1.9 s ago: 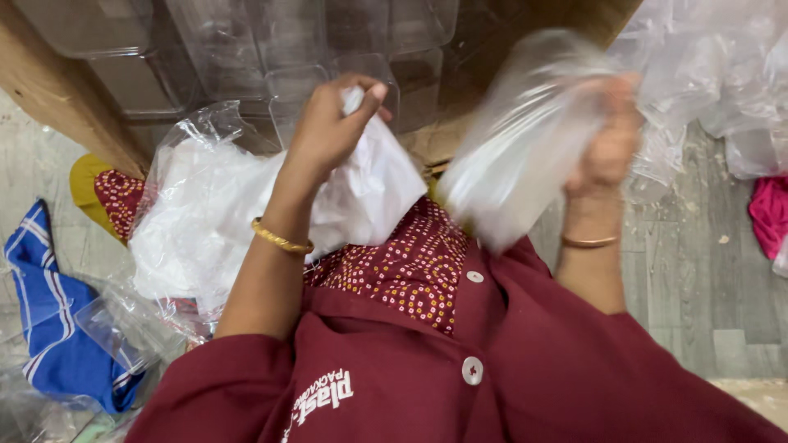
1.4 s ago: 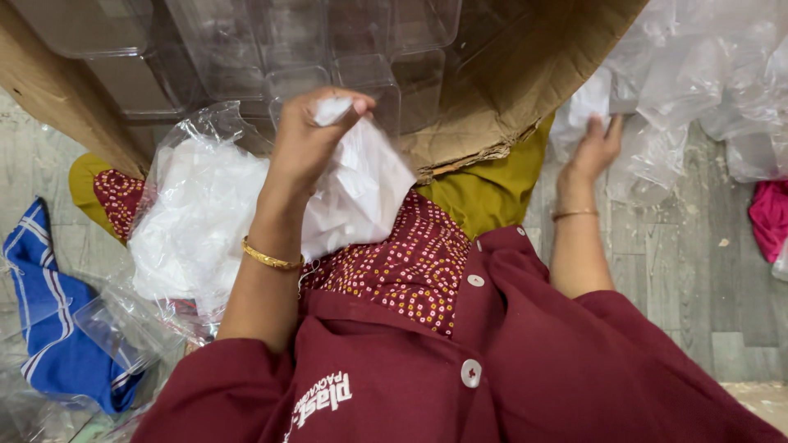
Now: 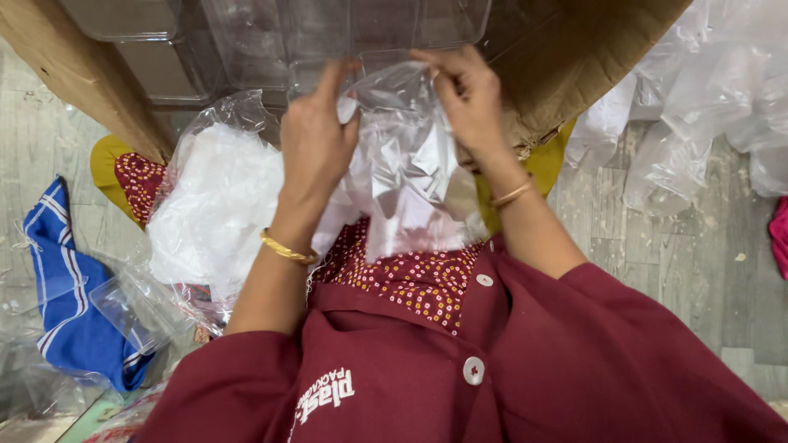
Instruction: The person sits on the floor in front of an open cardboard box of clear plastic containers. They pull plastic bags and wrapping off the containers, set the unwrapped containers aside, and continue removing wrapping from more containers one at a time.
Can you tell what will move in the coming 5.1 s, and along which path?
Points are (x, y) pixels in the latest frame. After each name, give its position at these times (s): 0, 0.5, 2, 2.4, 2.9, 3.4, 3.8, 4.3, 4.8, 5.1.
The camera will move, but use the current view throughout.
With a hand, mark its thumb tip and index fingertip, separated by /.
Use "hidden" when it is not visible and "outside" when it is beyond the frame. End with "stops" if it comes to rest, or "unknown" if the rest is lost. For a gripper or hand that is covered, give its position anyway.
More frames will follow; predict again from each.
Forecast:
bunch of white plastic bags: (351, 185) (366, 175) (344, 224) (369, 203) (339, 190) (348, 193) (345, 179) (365, 172) (368, 180) (335, 200)
clear plastic container: (389, 84) (420, 135) (387, 162) (444, 86) (395, 127) (626, 154) (642, 84) stops
thin clear plastic bag: (412, 166) (412, 182) (404, 180) (440, 129) (400, 152) (601, 170) (637, 90) stops
thin clear plastic bag: hidden hidden hidden hidden hidden hidden hidden hidden (392, 144) (374, 182)
left hand: (363, 106)/(354, 82) (378, 100)/(379, 69) (358, 153)/(349, 125) (376, 135)/(375, 121) (342, 83)/(337, 67) (353, 106)/(354, 109) (339, 102)/(347, 101) (361, 104)/(363, 92) (373, 109)/(373, 119) (326, 106)/(322, 123)
right hand: (436, 79)/(418, 62) (472, 113)/(473, 83) (410, 141)/(401, 126) (467, 96)/(450, 85) (402, 67)/(380, 75) (708, 136)/(685, 111) (652, 119)/(665, 110) (388, 129)/(389, 122) (406, 95)/(391, 94) (457, 101)/(446, 119)

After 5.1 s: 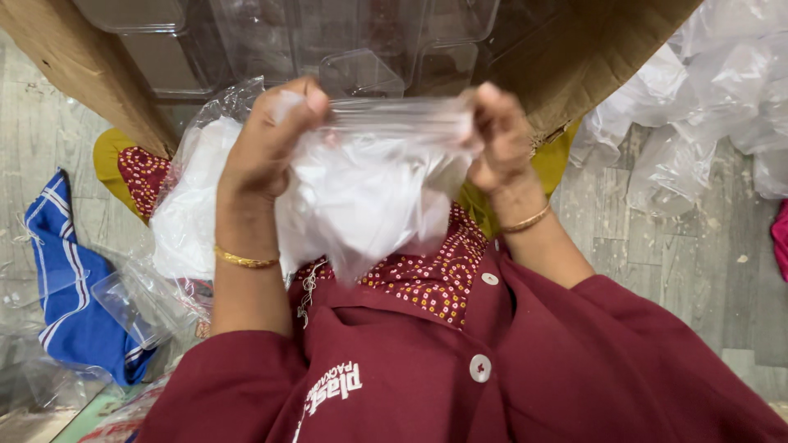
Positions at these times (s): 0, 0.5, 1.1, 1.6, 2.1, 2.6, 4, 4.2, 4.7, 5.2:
bunch of white plastic bags: (339, 197) (342, 205) (353, 181) (364, 155) (376, 153) (397, 143) (389, 85) (402, 96) (405, 125) (443, 145)
clear plastic container: (361, 76) (362, 90) (363, 88) (448, 138) (669, 59) (712, 55) (712, 55) (712, 55) (712, 55) hidden
thin clear plastic bag: (379, 178) (345, 140) (366, 112) (447, 163) (667, 71) (711, 64) (711, 64) (711, 64) (711, 64) hidden
clear plastic container: hidden hidden hidden hidden hidden hidden outside (497, 22) (466, 78) (617, 129)
thin clear plastic bag: hidden hidden hidden hidden hidden hidden (485, 47) (484, 53) (464, 112) (595, 153)
left hand: (331, 101)/(326, 119) (335, 88)/(322, 61) (320, 63)/(315, 59) (387, 48)/(380, 70) (371, 70)/(378, 84) (393, 55)/(413, 85) outside outside (431, 41)/(432, 21) (473, 62)/(474, 80)
right hand: (463, 98)/(451, 116) (402, 75)/(387, 48) (391, 66)/(393, 56) (476, 89)/(439, 92) (707, 110)/(692, 93) (445, 114)/(453, 74) outside outside (489, 40)/(480, 37) (709, 118)/(691, 91)

